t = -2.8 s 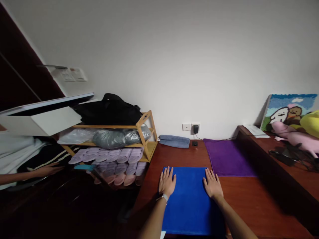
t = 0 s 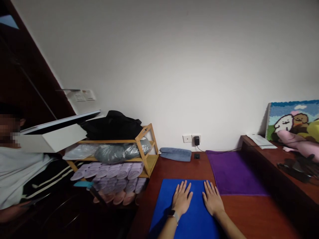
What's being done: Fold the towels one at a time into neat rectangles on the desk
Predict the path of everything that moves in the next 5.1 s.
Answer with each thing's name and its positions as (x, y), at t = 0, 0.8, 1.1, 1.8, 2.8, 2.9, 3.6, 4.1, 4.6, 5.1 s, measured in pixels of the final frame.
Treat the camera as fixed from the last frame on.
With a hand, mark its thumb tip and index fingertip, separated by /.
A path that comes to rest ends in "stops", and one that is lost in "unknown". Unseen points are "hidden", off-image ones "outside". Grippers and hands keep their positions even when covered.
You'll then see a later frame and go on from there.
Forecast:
left hand: (190, 193)/(189, 183) (204, 220)/(204, 204) (172, 218)/(168, 203) (162, 222)/(159, 206) (170, 229)/(164, 212) (164, 230)/(158, 214) (164, 228)/(158, 213) (201, 213)/(199, 198) (166, 209)/(161, 196) (166, 210)/(161, 196)
right hand: (203, 193)/(204, 183) (206, 221)/(206, 207) (205, 220)/(208, 205) (207, 237)/(209, 219) outside/(209, 222) outside/(209, 223) (204, 214)/(208, 201) (205, 216)/(207, 202) (203, 206)/(206, 194) (201, 193)/(205, 184)

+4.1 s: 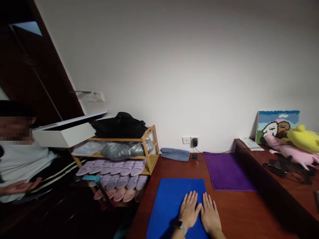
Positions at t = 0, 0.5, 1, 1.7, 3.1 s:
left hand: (198, 202)/(197, 191) (168, 200)/(163, 190) (167, 201)/(163, 190) (186, 187)/(184, 178) (196, 184)/(196, 179)
right hand: (201, 206)/(203, 195) (200, 198)/(202, 188) (198, 187)/(201, 180) stops

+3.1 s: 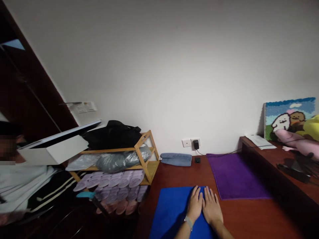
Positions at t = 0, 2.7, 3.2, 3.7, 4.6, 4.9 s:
right hand: (203, 200)/(204, 190) outside unknown

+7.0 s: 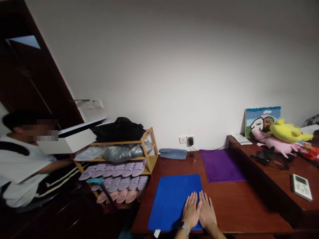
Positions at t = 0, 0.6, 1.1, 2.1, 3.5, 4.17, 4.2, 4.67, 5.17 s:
left hand: (199, 203)/(198, 192) (162, 202)/(157, 194) (161, 203)/(156, 194) (167, 191)/(162, 183) (168, 180)/(165, 174) (171, 179)/(168, 171) (173, 178)/(169, 171) (172, 189)/(169, 181) (163, 190)/(160, 183)
right hand: (198, 206)/(197, 194) (197, 200)/(199, 191) (195, 190)/(199, 182) (196, 188)/(199, 181) (194, 181)/(196, 175) (194, 181)/(196, 175) (194, 181)/(196, 175) (194, 182)/(197, 176) (196, 186)/(196, 179)

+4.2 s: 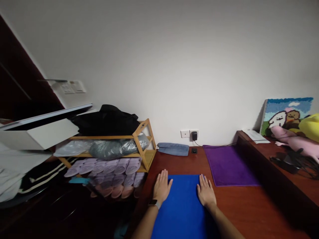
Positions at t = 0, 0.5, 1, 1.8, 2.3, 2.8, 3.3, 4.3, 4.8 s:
royal blue towel: (181, 206) (181, 206) (181, 206) (181, 206) (181, 206) (181, 206) (181, 206) (181, 206) (191, 228)
purple towel: (229, 165) (229, 165) (229, 165) (229, 165) (229, 165) (229, 165) (231, 164) (253, 200) (253, 200)
left hand: (173, 179)/(169, 170) (172, 192)/(168, 182) (162, 194)/(158, 184) (163, 216)/(162, 202) (187, 220)/(184, 202) (157, 217)/(154, 202) (156, 218)/(154, 203) (151, 231)/(152, 213) unknown
right hand: (198, 184)/(200, 175) (198, 185)/(201, 176) (201, 191)/(201, 180) (199, 222)/(201, 205) (201, 229)/(203, 210) (208, 206)/(207, 195) (221, 182)/(222, 174) (207, 233)/(203, 218) unknown

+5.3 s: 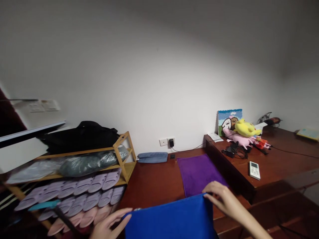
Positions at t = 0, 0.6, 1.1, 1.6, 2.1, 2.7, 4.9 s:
royal blue towel: (170, 222) (193, 152) (200, 171) (200, 171) (200, 163) stops
purple towel: (201, 175) (201, 175) (201, 175) (211, 181) (207, 173) (204, 176) (204, 176)
gray-blue towel: (153, 157) (153, 157) (153, 157) (153, 157) (153, 157) (153, 157) (168, 221)
left hand: (134, 212)/(136, 207) (172, 149)/(173, 148) (186, 190)/(190, 190) (154, 196)/(156, 193) (137, 201)/(138, 195) (138, 202)/(138, 195) (165, 231)/(169, 233)
right hand: (205, 194)/(202, 195) (213, 140)/(211, 139) (223, 178)/(219, 178) (197, 183)/(197, 176) (195, 171)/(197, 166) (194, 168)/(195, 165) (178, 234)/outside

